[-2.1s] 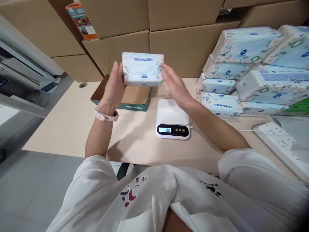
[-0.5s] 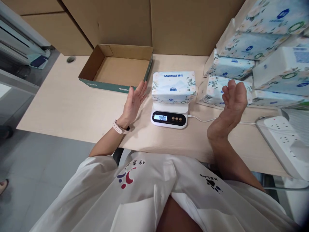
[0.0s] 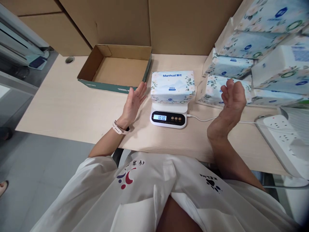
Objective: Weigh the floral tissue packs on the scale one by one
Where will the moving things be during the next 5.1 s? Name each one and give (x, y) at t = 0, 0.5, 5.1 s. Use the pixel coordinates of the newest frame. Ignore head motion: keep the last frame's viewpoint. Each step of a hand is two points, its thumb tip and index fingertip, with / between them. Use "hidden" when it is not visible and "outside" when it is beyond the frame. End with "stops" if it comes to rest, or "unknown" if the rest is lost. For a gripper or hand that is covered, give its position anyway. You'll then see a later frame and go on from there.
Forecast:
floral tissue pack: (285, 69) (285, 69) (174, 91)
left hand: (131, 84)/(148, 79) (132, 85)/(147, 80) (139, 83)/(151, 80)
right hand: (229, 110)/(233, 81) (211, 106)/(209, 82) (193, 101)/(194, 84)

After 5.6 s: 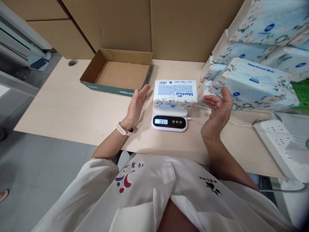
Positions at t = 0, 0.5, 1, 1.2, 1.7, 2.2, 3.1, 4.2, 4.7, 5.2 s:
floral tissue pack: (256, 84) (256, 84) (256, 84) (256, 84) (256, 84) (256, 84) (256, 84) (256, 84) (256, 84) (225, 72)
floral tissue pack: (175, 93) (175, 93) (175, 93) (175, 93) (175, 93) (175, 95) (124, 74) (101, 60) (104, 61) (104, 61)
left hand: (136, 87)/(151, 85) (139, 89)/(151, 87) (142, 91)/(151, 92) (143, 91)/(151, 93) (146, 92)/(152, 94) (148, 93)/(154, 95) (115, 63)/(108, 54) (125, 60)/(123, 60) (186, 30)/(188, 31) unknown
right hand: (227, 103)/(219, 88) (226, 104)/(215, 90) (215, 102)/(205, 92) (212, 102)/(204, 92) (209, 102)/(200, 92) (207, 102)/(198, 92) (144, 86)/(143, 68) (132, 96)/(130, 94) (277, 87)/outside (253, 91)/(258, 68)

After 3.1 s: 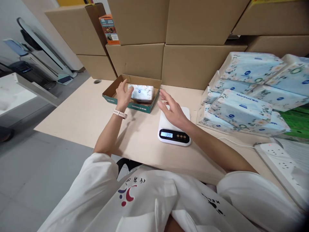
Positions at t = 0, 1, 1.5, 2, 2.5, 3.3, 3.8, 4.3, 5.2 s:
floral tissue pack: (240, 110) (240, 110) (240, 110) (220, 98) (182, 112) stops
floral tissue pack: (141, 93) (124, 82) stops
left hand: (136, 85)/(131, 78) (141, 83)/(139, 83) (189, 70)/(191, 70) unknown
right hand: (157, 102)/(157, 90) (144, 110)/(141, 109) (260, 112)/(273, 90) (243, 113)/(245, 98) (201, 120)/(206, 104) (216, 123)/(213, 109) (216, 123)/(209, 110) (214, 122)/(206, 112) (209, 121)/(206, 111)

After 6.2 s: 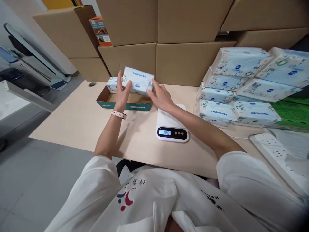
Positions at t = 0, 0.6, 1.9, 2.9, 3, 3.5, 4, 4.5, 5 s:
floral tissue pack: (138, 81) (141, 86) (148, 85) stops
floral tissue pack: (217, 112) (217, 112) (177, 109) stops
left hand: (132, 80)/(124, 70) (141, 90)/(137, 85) unknown
right hand: (145, 91)/(147, 81) (166, 118)/(162, 111) (197, 115)/(196, 106) (235, 114)/(230, 103) (235, 114)/(229, 103) (232, 114)/(225, 103) (228, 114)/(218, 104) (221, 112)/(212, 105) (215, 111)/(200, 113)

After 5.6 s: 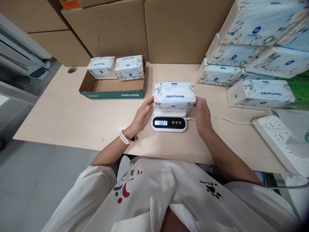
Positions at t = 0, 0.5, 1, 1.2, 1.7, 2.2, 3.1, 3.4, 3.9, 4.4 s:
floral tissue pack: (174, 95) (106, 66) (101, 80) stops
floral tissue pack: (261, 93) (261, 93) (261, 93) (261, 93) (261, 93) (213, 78) (173, 96) stops
left hand: (147, 104)/(156, 98) (90, 66)/(86, 59) (91, 77)/(83, 73) (92, 77)/(92, 72) (222, 72)/(224, 73) (191, 63)/(199, 59) (127, 92)/(145, 87) (128, 93)/(148, 90) (129, 93)/(150, 92) (131, 94)/(149, 92)
right hand: (201, 98)/(190, 98) (121, 78)/(124, 73) (170, 90)/(167, 79) (261, 76)/(286, 66) unknown

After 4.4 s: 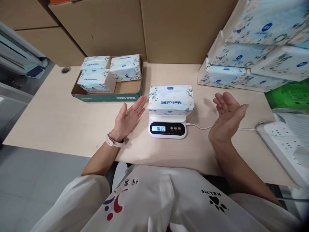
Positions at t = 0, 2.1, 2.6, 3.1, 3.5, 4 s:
floral tissue pack: (171, 100) (123, 81) stops
floral tissue pack: (266, 22) (266, 22) (266, 22) (261, 21) (235, 13) (172, 101)
left hand: (125, 99)/(146, 96) (114, 77)/(106, 68) (135, 44)/(130, 33) unknown
right hand: (252, 105)/(222, 93) (128, 96)/(130, 88) outside outside/(298, 22) (250, 26)/(265, 3) (190, 116)/(182, 98)

